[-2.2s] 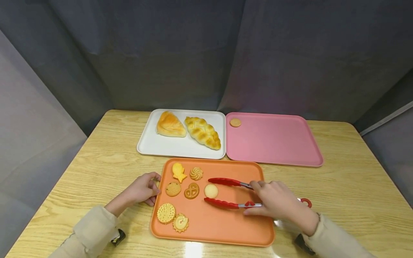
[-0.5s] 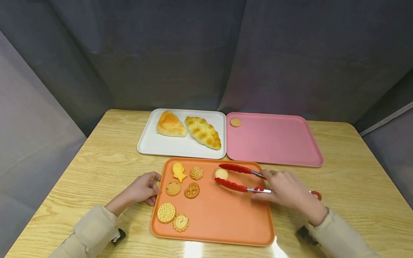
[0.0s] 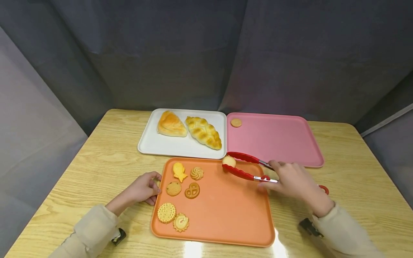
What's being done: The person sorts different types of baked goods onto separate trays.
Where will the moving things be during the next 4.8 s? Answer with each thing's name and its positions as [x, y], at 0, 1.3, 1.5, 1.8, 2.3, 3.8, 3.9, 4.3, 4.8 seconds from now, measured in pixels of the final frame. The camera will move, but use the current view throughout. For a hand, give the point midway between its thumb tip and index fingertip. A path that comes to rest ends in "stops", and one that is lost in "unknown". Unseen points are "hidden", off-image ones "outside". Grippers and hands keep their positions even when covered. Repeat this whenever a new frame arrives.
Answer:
red kitchen tongs: [263, 173] [270, 145] [269, 143] [269, 142] [266, 154] [237, 170] [236, 171] stops
pale plain round cookie: [229, 162] [239, 135] [237, 140] stops
right hand: [269, 177] [276, 151] [275, 148] [274, 147] [269, 159] [244, 175] [243, 176] [239, 178] [239, 177]

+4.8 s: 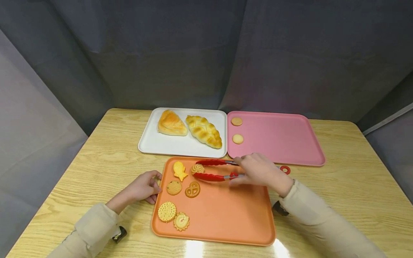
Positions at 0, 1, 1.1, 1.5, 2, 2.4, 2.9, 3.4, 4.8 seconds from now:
red kitchen tongs: [234, 171] [262, 162] [266, 161] [276, 153] [282, 142] [281, 134] [278, 130] [276, 130] [267, 154]
swirl rosette cookie: [198, 170] [224, 156] [227, 154] [241, 144] [250, 129] [253, 121] stops
right hand: [240, 176] [266, 169] [269, 168] [279, 159] [285, 150] [284, 143] [281, 139] [278, 138] [271, 160]

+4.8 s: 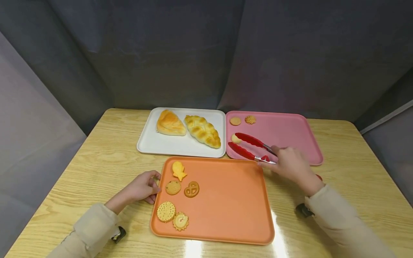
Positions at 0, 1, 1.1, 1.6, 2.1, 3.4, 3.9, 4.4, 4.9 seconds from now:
red kitchen tongs: [266, 153] [249, 171] [247, 173] [233, 185] [227, 190] [225, 191] [232, 184] [244, 175] [258, 165]
pretzel-shaped cookie: [192, 189] [192, 189] [192, 189] [192, 189] [192, 189] [191, 191] [197, 183] [209, 171] [223, 158]
right hand: [270, 160] [252, 175] [250, 175] [239, 185] [233, 190] [225, 190] [232, 184] [243, 174] [257, 164]

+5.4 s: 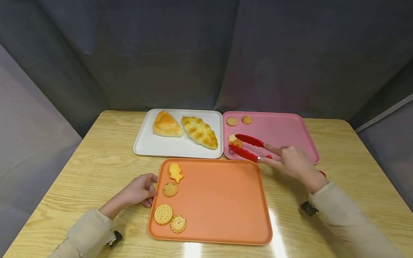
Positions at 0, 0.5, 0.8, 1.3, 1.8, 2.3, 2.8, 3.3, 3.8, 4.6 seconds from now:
red kitchen tongs: [268, 155] [274, 147] [276, 143] [275, 141] [273, 143] [262, 151] [249, 156] [232, 159] [219, 164] [203, 173]
pretzel-shaped cookie: [236, 145] [245, 137] [249, 132] stops
right hand: [266, 152] [273, 145] [275, 140] [275, 138] [273, 141] [261, 148] [248, 155] [231, 158] [218, 164] [204, 172]

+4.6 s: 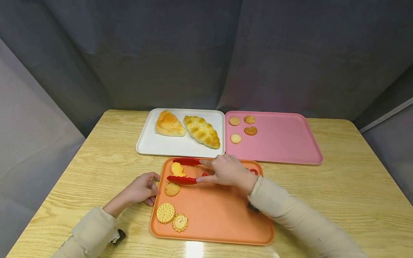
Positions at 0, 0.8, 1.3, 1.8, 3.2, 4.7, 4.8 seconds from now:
red kitchen tongs: [205, 172] [209, 169] [214, 169] [224, 165] [275, 151] [287, 131] [287, 130]
yellow fish-shaped cookie: [177, 170] [180, 166] [183, 165] [193, 159] [245, 138] [266, 120] [266, 119]
right hand: [206, 171] [209, 169] [213, 169] [224, 164] [274, 150] [286, 131] [286, 130]

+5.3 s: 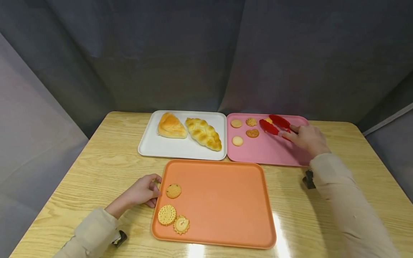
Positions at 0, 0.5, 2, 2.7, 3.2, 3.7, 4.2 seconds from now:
red kitchen tongs: [289, 133] [291, 135] [267, 160] [249, 175] [232, 183] [215, 187] [208, 188]
right hand: [289, 131] [290, 133] [267, 159] [248, 174] [230, 181] [214, 187] [205, 188]

